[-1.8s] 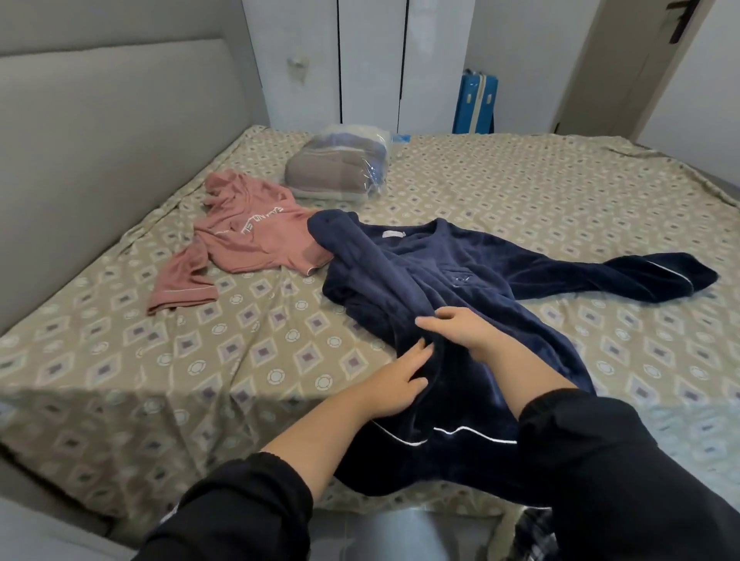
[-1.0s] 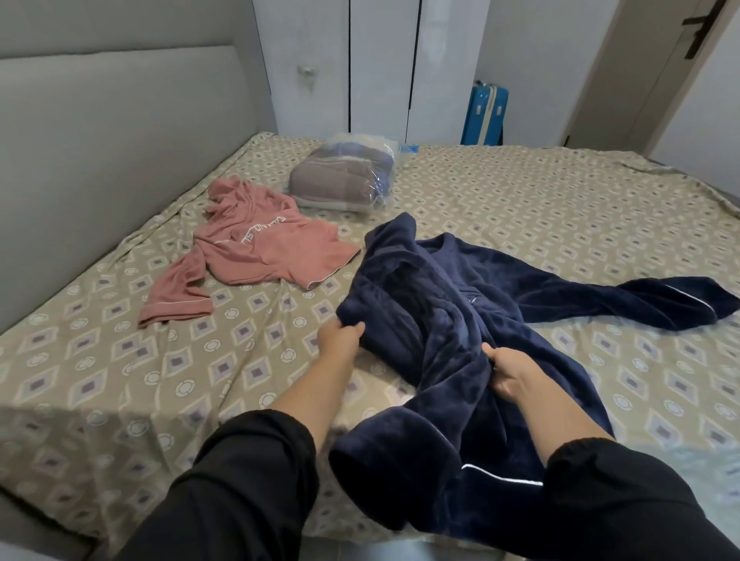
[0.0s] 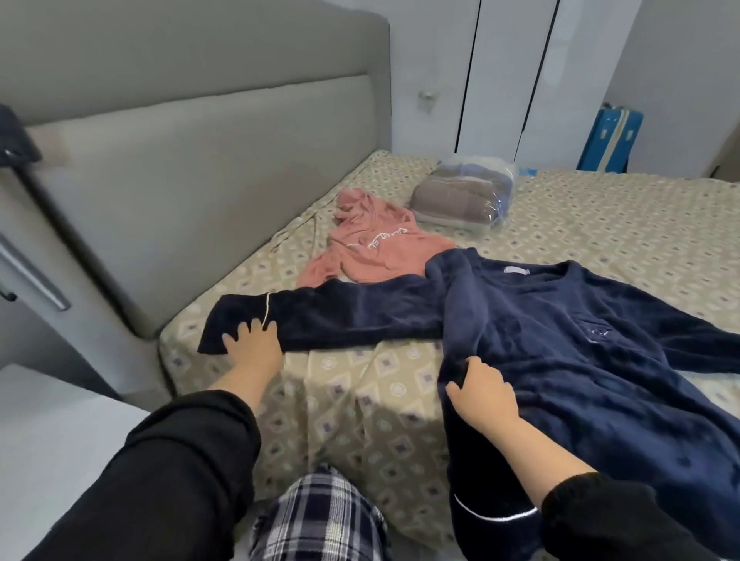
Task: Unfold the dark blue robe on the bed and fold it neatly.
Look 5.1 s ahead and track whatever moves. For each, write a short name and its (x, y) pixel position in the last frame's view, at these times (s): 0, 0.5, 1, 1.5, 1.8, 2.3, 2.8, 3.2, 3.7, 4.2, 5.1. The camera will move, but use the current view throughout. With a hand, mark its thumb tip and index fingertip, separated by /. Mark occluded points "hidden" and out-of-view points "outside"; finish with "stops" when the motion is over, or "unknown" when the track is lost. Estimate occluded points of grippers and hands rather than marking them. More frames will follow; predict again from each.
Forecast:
dark blue fleece robe with white piping: (561, 382) (558, 379) (557, 371) (560, 379) (538, 377) (530, 375) (545, 383) (547, 389) (530, 382) (542, 387) (537, 389)
left hand: (270, 346)/(271, 320) (341, 341)/(346, 326) (356, 314)/(356, 306) (450, 371)/(441, 371) (410, 372)/(383, 359) (531, 426)/(527, 393) (529, 416)/(519, 385) (527, 418)/(518, 384) (514, 421)/(522, 385) (515, 421)/(521, 386) (506, 423)/(537, 400)
right hand: (450, 380)/(466, 368) (483, 369)/(479, 377) (495, 376)/(493, 373) (486, 414)/(489, 384) (603, 423)/(604, 409) (729, 426)/(681, 432) outside/(731, 429) outside (689, 456)/(692, 481) outside outside

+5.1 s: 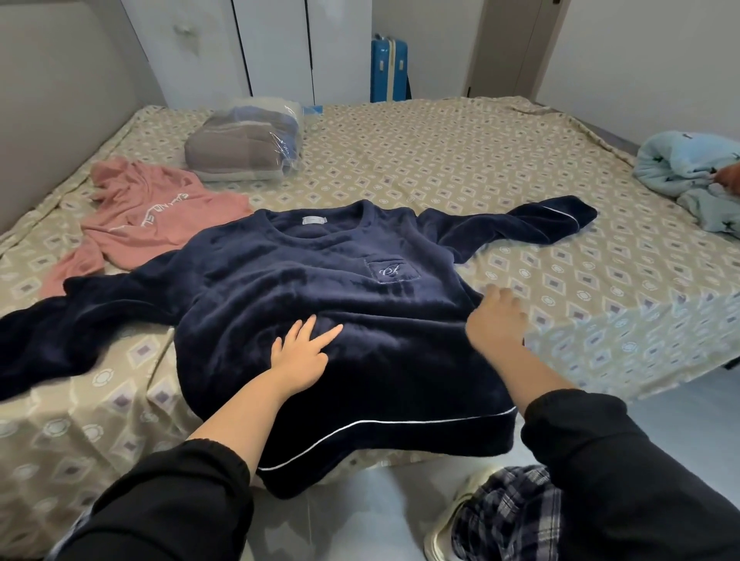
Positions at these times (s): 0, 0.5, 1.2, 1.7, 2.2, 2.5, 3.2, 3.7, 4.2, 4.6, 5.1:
dark blue fleece robe with white piping: (335, 312) (336, 311) (330, 317) (332, 283) (333, 284) (335, 274) (338, 310) (346, 310) stops
left hand: (316, 354)/(339, 322) (294, 302)/(309, 290) (260, 234)/(250, 224) (244, 167)/(247, 171) (288, 208)/(279, 202) (318, 260)/(308, 244) (331, 364)/(324, 330) (330, 369)/(325, 329) (333, 387)/(325, 327) (240, 365)/(234, 327) (214, 388)/(221, 383)
right hand: (479, 312)/(492, 290) (374, 299)/(377, 275) (376, 237)/(383, 213) (386, 168)/(389, 167) (356, 205)/(371, 195) (364, 254)/(373, 238) (441, 325)/(436, 317) (497, 331)/(506, 337) (451, 323)/(455, 297) (361, 343)/(372, 313) (282, 347)/(293, 319)

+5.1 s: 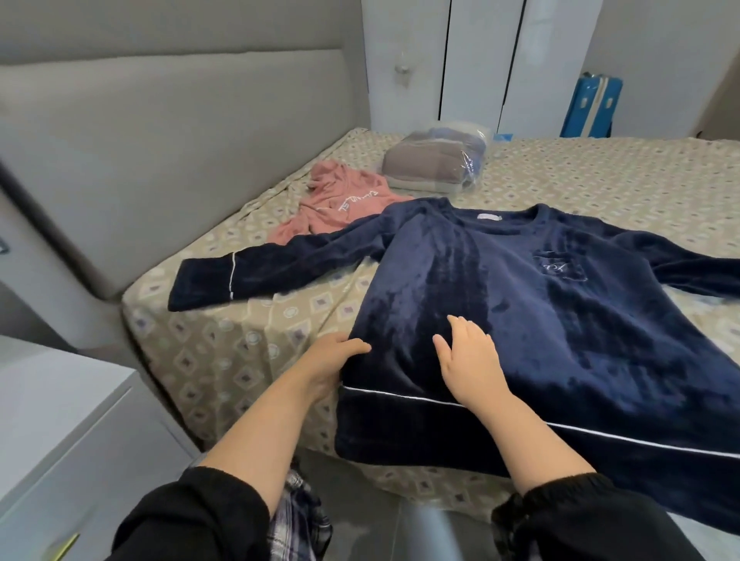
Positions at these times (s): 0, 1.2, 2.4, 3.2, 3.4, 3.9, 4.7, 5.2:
dark blue fleece robe with white piping: (520, 318) (486, 298) (515, 313) (508, 314) (507, 313) (507, 313) (507, 313) (496, 314)
left hand: (369, 351)/(375, 349) (211, 310)/(207, 298) (407, 331)/(388, 293) (433, 332)/(429, 305) (436, 333)/(438, 307) (493, 343)/(497, 306) (436, 309)/(439, 293) (401, 269)/(386, 262)
right hand: (437, 337)/(451, 315) (358, 311)/(380, 287) (522, 335)/(521, 328) (552, 362)/(555, 328) (573, 377)/(555, 324) (581, 388)/(573, 325) (550, 337)/(570, 322) (490, 295)/(504, 275)

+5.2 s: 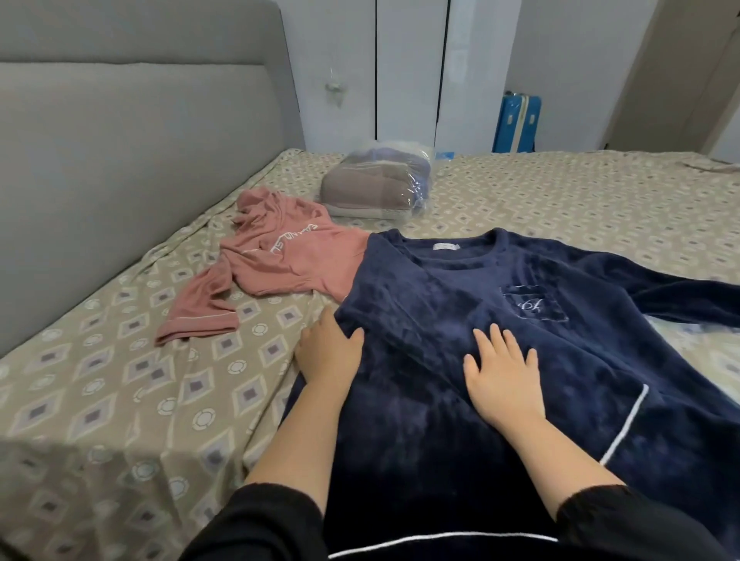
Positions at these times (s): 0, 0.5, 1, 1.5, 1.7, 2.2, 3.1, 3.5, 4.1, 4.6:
dark blue fleece robe with white piping: (474, 370) (472, 368) (472, 369) (473, 367) (468, 366) (460, 361) (468, 370) (475, 361) stops
left hand: (356, 328)/(336, 318) (325, 325)/(324, 324) (316, 336)/(325, 322) (377, 321)/(362, 301) (367, 335)/(341, 306) (364, 335)/(334, 301) (364, 337)/(339, 304) (413, 340)/(400, 312) (500, 408)/(484, 365) (521, 428)/(514, 380)
right hand: (468, 353)/(479, 324) (476, 354)/(483, 325) (475, 355)/(481, 326) (472, 357)/(481, 324) (471, 356)/(481, 333) (386, 300)/(379, 281) (490, 328)/(495, 306) (501, 373)/(497, 345) (625, 375)/(652, 396) outside

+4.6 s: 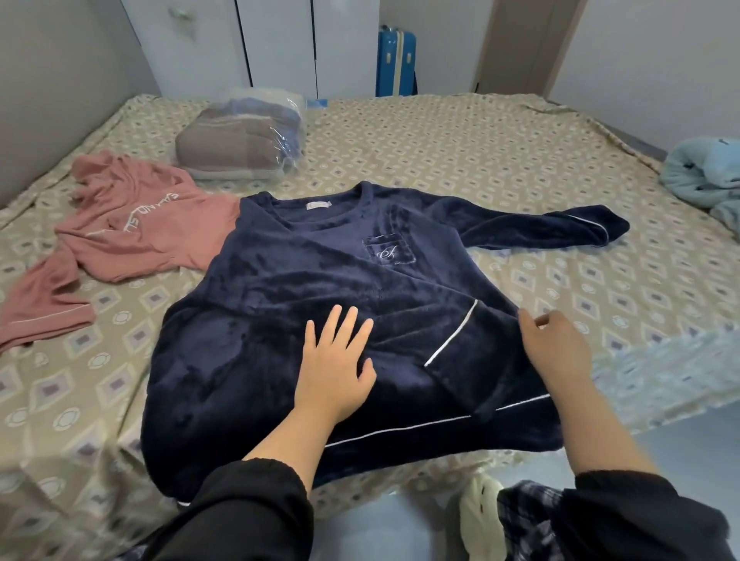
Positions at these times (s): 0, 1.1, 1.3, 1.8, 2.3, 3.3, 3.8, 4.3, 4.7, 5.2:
dark blue fleece robe with white piping: (341, 310) (346, 311) (343, 309) (343, 309) (343, 309) (356, 299) (348, 300) (368, 289) (365, 290) (363, 311)
left hand: (368, 356)/(366, 319) (381, 382)/(377, 359) (383, 346)/(374, 355) (451, 294)/(438, 265) (446, 292)/(435, 262) (443, 291)/(432, 266) (443, 291)/(431, 272) (439, 292)/(430, 274) (439, 291)/(432, 272) (334, 268)/(352, 272)
right hand: (524, 310)/(534, 329) (466, 323)/(475, 295) (457, 325)/(460, 299) (530, 274)/(536, 260) (496, 239)/(499, 215) (567, 215)/(563, 230) (565, 282)/(572, 261) (616, 232)/(651, 225) (606, 253)/(609, 249) (423, 230)/(440, 181)

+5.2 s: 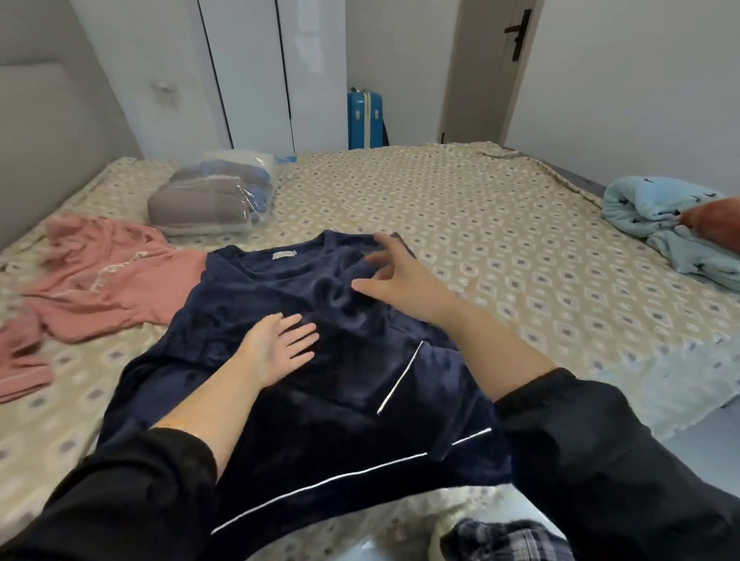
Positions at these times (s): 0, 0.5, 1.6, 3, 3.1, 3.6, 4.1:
dark blue fleece robe with white piping: (306, 359) (301, 370) (299, 372) (298, 359) (295, 358) (296, 370) (301, 365)
left hand: (286, 318)/(306, 319) (292, 361)/(295, 344) (284, 462)/(277, 395) (246, 361)/(248, 381) (253, 373)/(239, 403) (228, 387)/(229, 392) (198, 411)/(187, 422)
right hand: (356, 280)/(373, 235) (391, 383)/(419, 355) (378, 385)/(402, 358) (353, 307)/(354, 313) (346, 335)/(346, 339) (352, 355)/(353, 352) (235, 498)/(254, 425)

